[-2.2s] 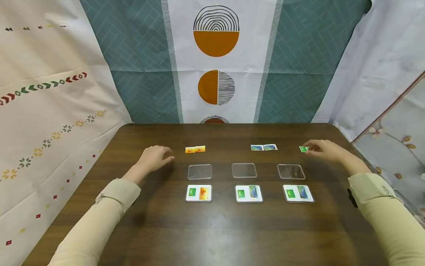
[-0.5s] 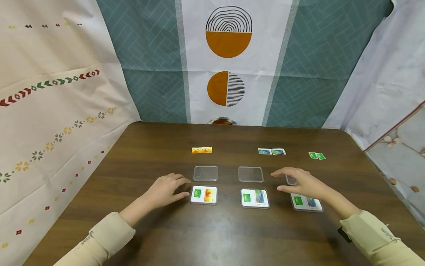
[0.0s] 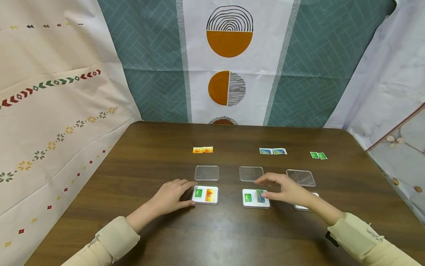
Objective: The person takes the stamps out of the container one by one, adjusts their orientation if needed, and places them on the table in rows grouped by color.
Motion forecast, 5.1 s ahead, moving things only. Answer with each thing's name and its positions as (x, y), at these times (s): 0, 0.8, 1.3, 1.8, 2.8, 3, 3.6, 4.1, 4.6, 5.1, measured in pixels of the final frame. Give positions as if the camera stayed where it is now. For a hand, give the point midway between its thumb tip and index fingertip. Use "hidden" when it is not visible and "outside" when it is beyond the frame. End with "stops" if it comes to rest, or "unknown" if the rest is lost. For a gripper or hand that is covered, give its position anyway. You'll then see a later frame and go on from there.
right hand: (258, 190) (234, 197) (224, 199) (216, 194) (207, 191) (206, 191) (200, 193) stops

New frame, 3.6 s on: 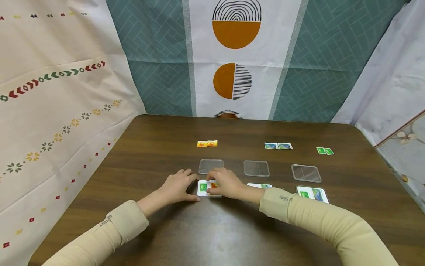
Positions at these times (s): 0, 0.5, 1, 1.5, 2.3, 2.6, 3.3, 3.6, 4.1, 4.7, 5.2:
green postage stamp: (203, 188) (203, 188) (203, 188) (203, 188) (203, 188) (202, 188) (202, 188) (205, 187) (212, 186) (220, 185) (229, 180)
right hand: (205, 187) (203, 189) (203, 189) (203, 189) (203, 189) (202, 188) (201, 186) (204, 185) (212, 185) (219, 183) (229, 179)

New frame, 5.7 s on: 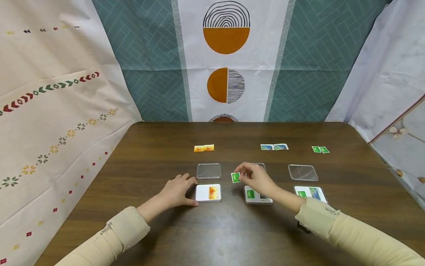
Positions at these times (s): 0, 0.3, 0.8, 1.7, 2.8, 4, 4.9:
green postage stamp: (236, 177) (243, 177) (259, 166) (284, 152) (306, 149) (309, 149) (310, 149)
right hand: (236, 177) (243, 175) (260, 165) (285, 151) (306, 147) (310, 147) (313, 147)

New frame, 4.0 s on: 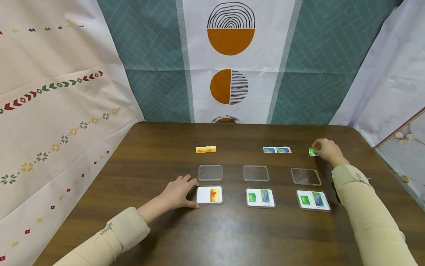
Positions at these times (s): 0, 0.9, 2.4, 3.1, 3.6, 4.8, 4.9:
right hand: (314, 151) (317, 150) (314, 151) (293, 157) (280, 164) (246, 183) (243, 184)

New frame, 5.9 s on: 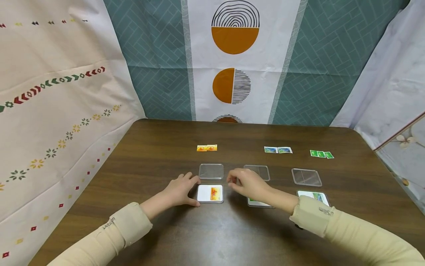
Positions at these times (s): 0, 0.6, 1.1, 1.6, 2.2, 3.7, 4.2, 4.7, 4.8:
right hand: (227, 185) (220, 188) (216, 189) (216, 191) (216, 194) (216, 192) (214, 189) (212, 186) (212, 186)

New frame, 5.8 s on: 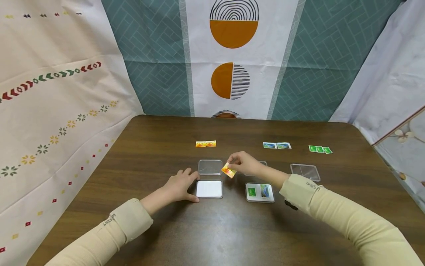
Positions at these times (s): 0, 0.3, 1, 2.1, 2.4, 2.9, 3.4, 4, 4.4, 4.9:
orange-yellow postage stamp: (228, 171) (230, 167) (231, 153) (225, 145) (224, 142) (223, 143) stops
right hand: (226, 168) (229, 165) (231, 152) (224, 141) (224, 138) (222, 139) (222, 139) (222, 139) (225, 138) (229, 140)

